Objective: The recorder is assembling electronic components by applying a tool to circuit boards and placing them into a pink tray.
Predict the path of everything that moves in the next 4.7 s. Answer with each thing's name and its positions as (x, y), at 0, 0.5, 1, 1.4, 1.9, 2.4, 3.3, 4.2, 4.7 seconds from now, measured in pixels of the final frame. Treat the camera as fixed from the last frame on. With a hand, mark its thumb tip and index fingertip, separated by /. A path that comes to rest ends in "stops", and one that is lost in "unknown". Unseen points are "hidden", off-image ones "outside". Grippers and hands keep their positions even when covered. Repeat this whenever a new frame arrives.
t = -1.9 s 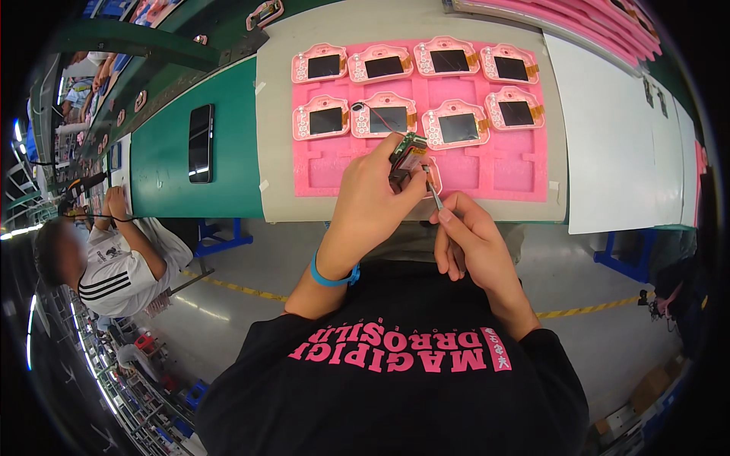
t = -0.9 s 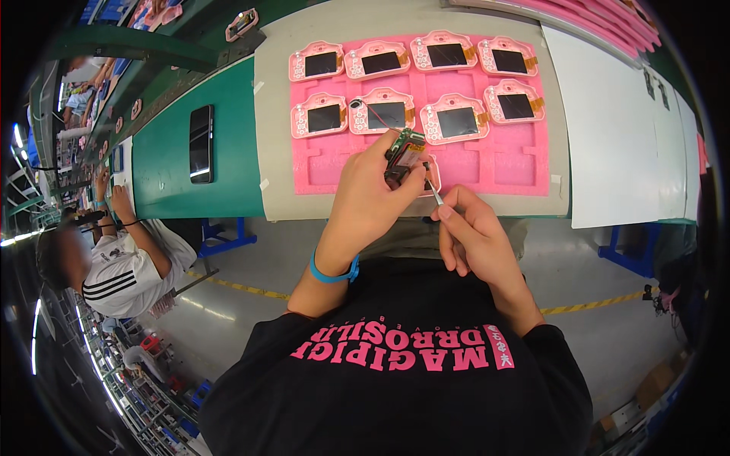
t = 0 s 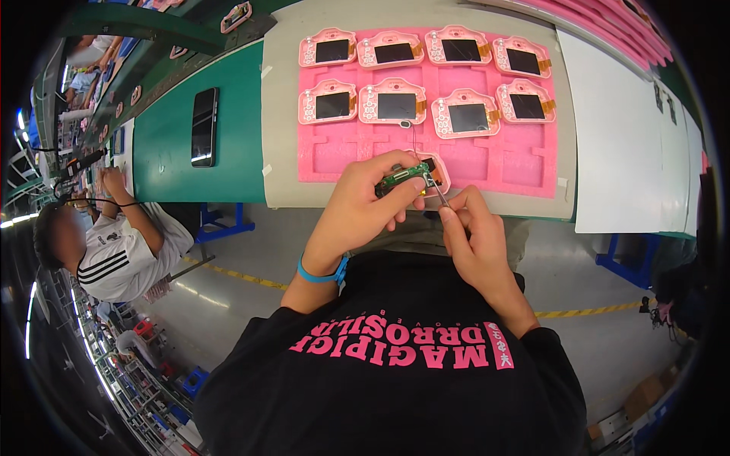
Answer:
metal tweezers: (441, 197) (442, 191) (471, 221) (455, 225) (446, 194) (448, 174) (626, 158) (619, 189) (453, 237)
pink toy camera shell with screen: (429, 176) (429, 176) (429, 176) (430, 238) (404, 197) (385, 189) outside outside outside
green circuit board with battery: (405, 177) (399, 161) (391, 230) (377, 283) (374, 213) (356, 200) outside outside outside
green circuit board with battery: hidden hidden hidden hidden (665, 154) (665, 154) (665, 154) (609, 201) (409, 248)
left hand: (419, 185)/(422, 173) (420, 182)/(423, 169) (449, 203)/(444, 198) (429, 197)/(440, 224) (400, 205)/(386, 159) (409, 200)/(399, 155) outside (449, 229)/(463, 202) (417, 260)/(420, 250)
right hand: (444, 217)/(450, 218) (443, 214)/(450, 213) (470, 241)/(474, 243) (459, 238)/(451, 210) (439, 200)/(435, 168) (438, 190)/(438, 166) (619, 159)/(620, 150) (613, 191)/(609, 187) (441, 252)/(437, 241)

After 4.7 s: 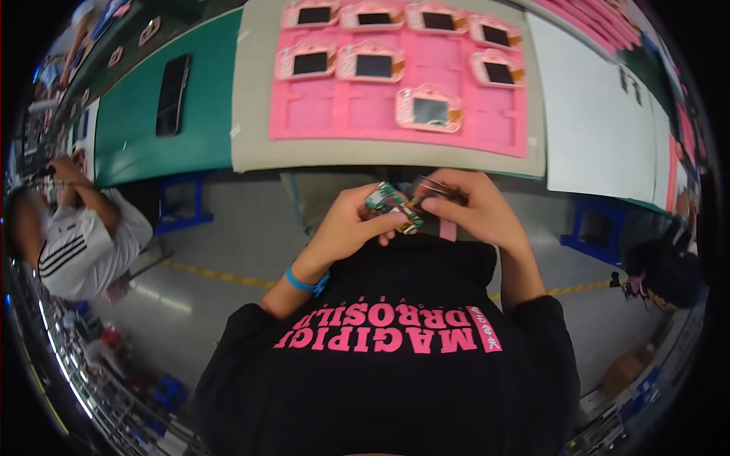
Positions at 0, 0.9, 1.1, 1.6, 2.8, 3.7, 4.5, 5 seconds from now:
metal tweezers: (439, 190) (455, 208) (436, 202) (445, 162) (477, 145) (462, 140) (454, 150) (455, 147)
green circuit board with battery: (392, 205) (389, 228) (395, 242) (415, 218) (424, 94) (401, 122) (401, 129) (401, 129)
left hand: (401, 218)/(403, 209) (400, 240)/(397, 221) (400, 258)/(401, 238) (429, 229)/(431, 226) (461, 100)/(455, 79) (443, 120)/(441, 105) (438, 125)/(440, 121) (441, 125)/(442, 120)
right hand: (428, 207)/(423, 197) (430, 215)/(431, 206) (414, 212)/(412, 205) (422, 169)/(418, 167) (478, 142)/(465, 152) (466, 150)/(449, 162) (456, 165)/(447, 165) (457, 165)/(447, 166)

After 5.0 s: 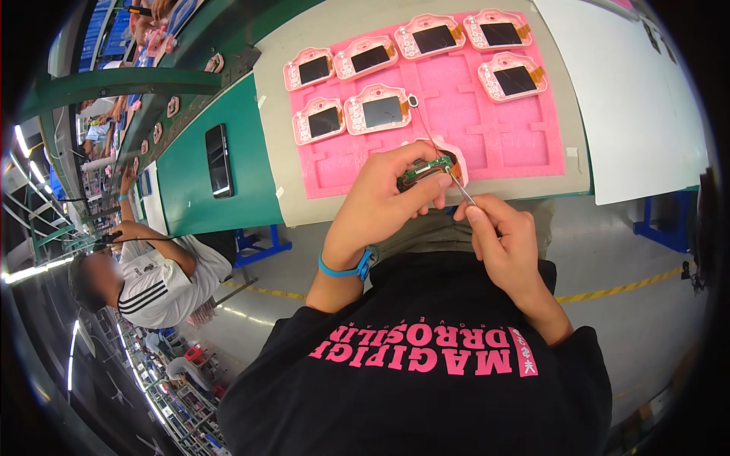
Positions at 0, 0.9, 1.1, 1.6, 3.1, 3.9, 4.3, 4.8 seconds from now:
metal tweezers: (467, 196) (471, 201) (489, 197) (465, 175) hidden hidden hidden (494, 287)
pink toy camera shell with screen: (443, 164) (443, 164) (443, 164) (444, 167) (222, 36) stops
green circuit board with battery: (424, 172) (432, 177) (433, 183) (418, 201) (220, 35) stops
pink toy camera shell with screen: (379, 111) (379, 111) (379, 111) (379, 111) (379, 111) (443, 179) (422, 163) (422, 163)
left hand: (444, 182)/(446, 174) (453, 180)/(452, 178) (455, 171)/(461, 169) (418, 181)/(425, 151) (327, 45)/(322, 19) (436, 215)/(436, 211) (491, 300)/(501, 284) (465, 260)/(476, 255)
right hand: (470, 215)/(461, 218) (475, 220)/(467, 223) (492, 220)/(484, 215) (459, 187)/(455, 150) (617, 124)/(613, 121) unknown

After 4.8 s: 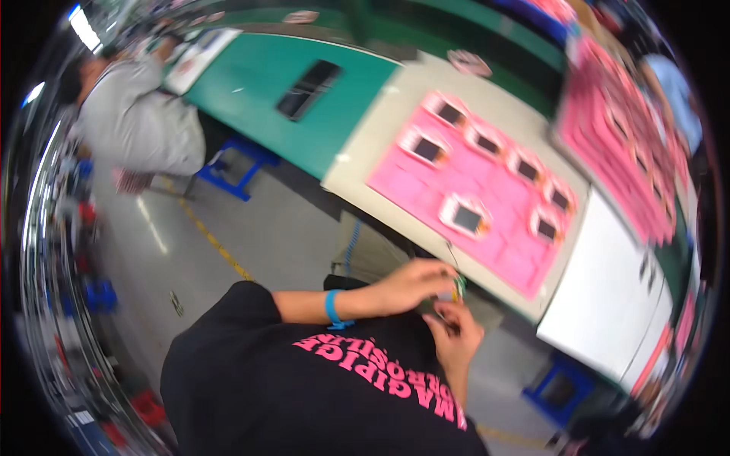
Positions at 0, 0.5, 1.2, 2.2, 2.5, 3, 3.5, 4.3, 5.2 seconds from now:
metal tweezers: (448, 323) (474, 287) (483, 255) (473, 215) (471, 214) (471, 219) (466, 225) (465, 232) (467, 241)
green circuit board with battery: (453, 290) (437, 216) (466, 186) (469, 176) (467, 179) (448, 187) (448, 196) (447, 188) (473, 195)
left hand: (453, 283)/(459, 286) (449, 230)/(449, 228) (476, 198)/(473, 200) (471, 192)/(473, 180) (469, 194)/(472, 180) (455, 200)/(457, 196) (454, 208)/(458, 208) (457, 207)/(459, 192) (472, 210)/(484, 187)
right hand: (433, 315)/(442, 305) (460, 286)/(459, 275) (483, 259)/(472, 249) (471, 224)/(458, 232) (469, 226)/(455, 235) (471, 231)/(457, 242) (464, 237)/(455, 246) (465, 246)/(457, 255) (466, 252)/(454, 260)

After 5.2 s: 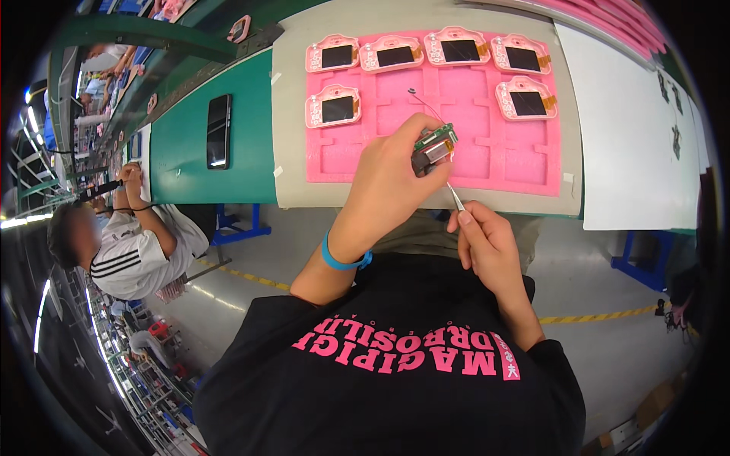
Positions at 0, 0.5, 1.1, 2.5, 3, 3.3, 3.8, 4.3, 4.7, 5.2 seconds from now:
metal tweezers: (457, 201) (442, 190) (441, 184) (451, 199) (444, 172) (441, 177) (440, 178) (446, 177) (442, 159) hidden
pink toy camera shell with screen: (426, 159) (426, 159) (426, 159) (426, 159) (447, 160) (445, 160) (448, 157) (447, 161) (444, 151) (377, 1)
green circuit board with battery: (433, 148) (415, 142) (412, 141) (414, 173) (441, 166) (439, 164) (442, 161) (443, 164) (440, 152) outside
left hand: (442, 166)/(440, 133) (434, 164)/(426, 131) (431, 162)/(422, 129) (429, 175)/(427, 168) (422, 170)/(425, 144) (416, 188)/(397, 137) (424, 190)/(404, 144) (422, 193)/(402, 151) (422, 185)/(399, 145) (358, 18)/outside
right hand: (462, 215)/(452, 230) (446, 206)/(438, 223) (444, 199)/(438, 216) (452, 217)/(448, 220) (449, 178)/(435, 146) (453, 179)/(427, 148) (457, 175)/(427, 147) (459, 183)/(430, 158) (452, 171)/(431, 146) (513, 205)/(508, 192)

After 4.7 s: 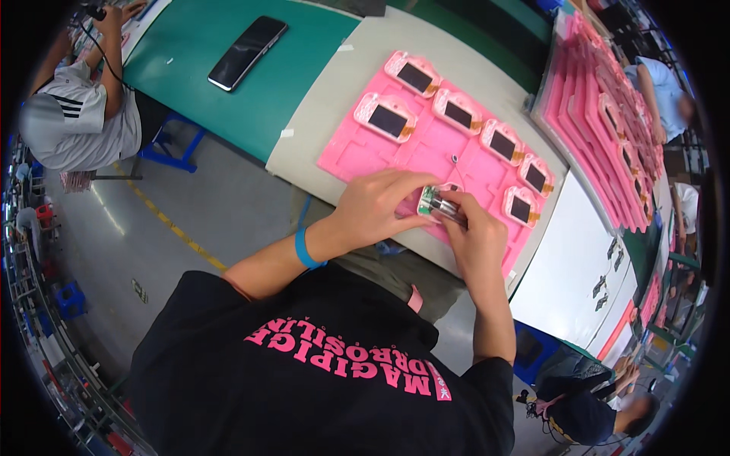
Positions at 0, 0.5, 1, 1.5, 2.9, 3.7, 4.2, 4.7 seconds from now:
metal tweezers: (448, 211) hidden hidden hidden (440, 247) (433, 231) (421, 234) (416, 236)
pink toy camera shell with screen: (441, 203) (475, 65) (451, 38) (451, 38) hidden hidden hidden hidden
green circuit board with battery: (440, 203) (473, 60) (451, 37) (451, 37) hidden hidden hidden hidden
pink toy camera shell with screen: (384, 119) (384, 119) (386, 119) (416, 210) hidden (459, 207) stops
green circuit board with battery: (601, 302) (601, 302) (601, 302) (598, 301) (463, 191) (459, 184) (436, 207) (433, 208)
left hand: (424, 222)/(434, 183) (468, 71)/(464, 44) (379, 132)/(400, 108) (404, 222)/(409, 217) (438, 193)/(437, 189) (429, 199)/(439, 185) (415, 214)/(422, 208) (415, 217)/(420, 208)
right hand: (448, 223)/(447, 197) (477, 270)/(478, 259) (582, 295)/(583, 294) (592, 297)/(593, 299) (442, 256)/(426, 255) (435, 231)/(423, 241) (420, 245)/(409, 249) (413, 251)/(412, 244)

